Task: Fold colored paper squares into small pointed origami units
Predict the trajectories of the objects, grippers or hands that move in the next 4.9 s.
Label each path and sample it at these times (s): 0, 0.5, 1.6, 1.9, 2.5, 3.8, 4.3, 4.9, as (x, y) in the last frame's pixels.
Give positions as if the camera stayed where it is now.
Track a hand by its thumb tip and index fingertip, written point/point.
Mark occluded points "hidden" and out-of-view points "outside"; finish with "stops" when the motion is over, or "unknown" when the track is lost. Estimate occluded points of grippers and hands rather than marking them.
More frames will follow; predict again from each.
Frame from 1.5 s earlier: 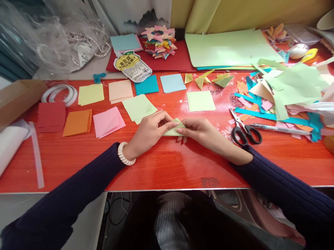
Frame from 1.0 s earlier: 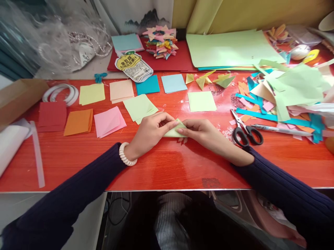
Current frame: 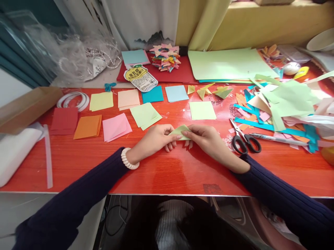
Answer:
light green folded paper: (181, 133) (183, 130) (178, 130) (177, 130) (177, 129) (171, 134) stops
left hand: (183, 135)/(176, 141) (180, 133)/(177, 138) (172, 133)/(177, 123) (171, 132)/(175, 123) (169, 132)/(174, 120) (173, 130)/(173, 128) (170, 130)/(175, 125) (170, 129)/(173, 126)
right hand: (183, 132)/(185, 140) (184, 130)/(186, 140) (187, 150)/(177, 138) (182, 153)/(174, 137) (183, 155)/(173, 139) (183, 154)/(173, 139) (183, 155)/(172, 140) (184, 158)/(172, 143)

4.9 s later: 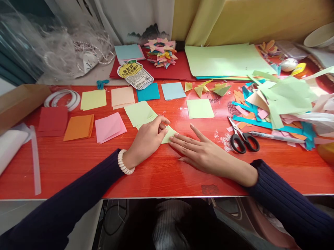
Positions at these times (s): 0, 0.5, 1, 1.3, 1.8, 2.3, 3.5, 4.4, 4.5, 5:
light green folded paper: (169, 135) (170, 136) (172, 136) (172, 135) (170, 133) (168, 135) (192, 145) (180, 138) (180, 137) (179, 135)
left hand: (166, 129)/(170, 125) (163, 131)/(167, 132) (164, 130)/(168, 134) (166, 130)/(169, 128) (160, 149)/(169, 141) (135, 155)/(154, 146) (186, 147)/(186, 136) (175, 151)/(173, 144) (174, 148)/(172, 145) (167, 146)/(178, 144)
right hand: (181, 159)/(169, 143) (185, 152)/(175, 132) (191, 142)/(185, 123) (192, 142)/(183, 125) (197, 145)/(185, 128) (195, 142)/(190, 121) (195, 141)/(192, 125) (191, 153)/(183, 151) (189, 150)/(183, 148) (184, 144)/(187, 146)

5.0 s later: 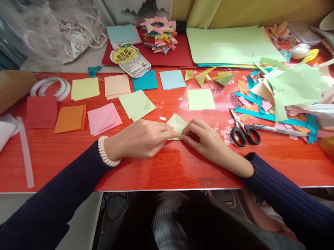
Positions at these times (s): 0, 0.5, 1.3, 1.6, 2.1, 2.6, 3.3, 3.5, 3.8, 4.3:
light green folded paper: (177, 127) (176, 126) (178, 133) (176, 134) (175, 134) (176, 132) (172, 130) (172, 130) (174, 131) (176, 132)
left hand: (165, 138)/(176, 136) (163, 139)/(177, 139) (159, 134)/(168, 141) (161, 133)/(167, 135) (163, 144)/(169, 142) (160, 141)/(169, 143) (156, 143)/(176, 146) (159, 144)/(174, 145) (159, 146)/(174, 145) (157, 146)/(172, 146)
right hand: (182, 136)/(185, 139) (181, 135)/(185, 135) (194, 130)/(181, 126) (188, 141)/(178, 140) (187, 154)/(180, 146) (184, 149)/(178, 149) (179, 137)/(178, 139) (178, 138)/(177, 139) (186, 144)/(178, 141) (198, 138)/(188, 133)

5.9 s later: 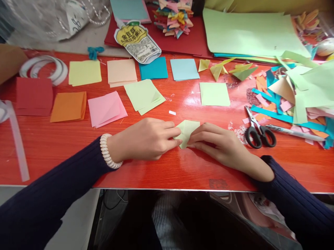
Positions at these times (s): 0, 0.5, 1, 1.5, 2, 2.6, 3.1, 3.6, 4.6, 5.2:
light green folded paper: (187, 132) (185, 133) (187, 134) (190, 133) (184, 142) (184, 142) (185, 140) (181, 137) (180, 137) (184, 138)
left hand: (173, 141)/(176, 143) (162, 136)/(179, 145) (172, 145)/(181, 147) (176, 143)/(184, 143) (171, 140)/(174, 137) (179, 154)/(174, 146) (174, 147)/(175, 147) unknown
right hand: (194, 143)/(188, 146) (190, 142)/(185, 143) (189, 139)/(192, 137) (195, 134)/(194, 127) (195, 148)/(190, 144) (195, 152)/(188, 143) (195, 153)/(188, 144) (190, 145)/(186, 145) (187, 143)/(187, 144) (193, 156)/(185, 147)

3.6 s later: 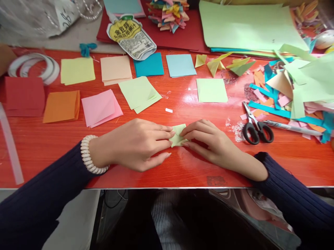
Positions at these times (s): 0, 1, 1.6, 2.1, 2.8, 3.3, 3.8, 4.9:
light green folded paper: (178, 135) (177, 135) (181, 136) (181, 136) (179, 134) (181, 128) stops
right hand: (187, 143)/(183, 143) (184, 141)/(184, 142) (191, 154)/(182, 145) (199, 146)/(187, 133) (192, 147)/(182, 141) (191, 138)/(183, 135) (187, 128)/(188, 128) (190, 131)/(187, 118)

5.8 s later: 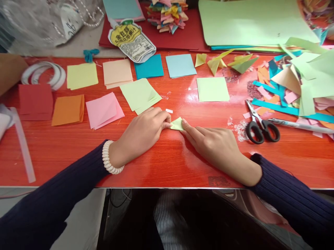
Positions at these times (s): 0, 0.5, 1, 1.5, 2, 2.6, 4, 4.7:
left hand: (170, 123)/(169, 125) (172, 129)/(174, 126) (169, 134)/(178, 128) (172, 132)/(184, 126) (160, 133)/(183, 126) (179, 126)/(182, 117) (175, 124)/(178, 124) (174, 129)/(177, 126)
right hand: (192, 133)/(185, 124) (189, 133)/(184, 122) (189, 140)/(185, 129) (192, 140)/(189, 135) (191, 130)/(188, 115) (185, 127)/(187, 119) (190, 121)/(183, 124) (190, 127)/(181, 123)

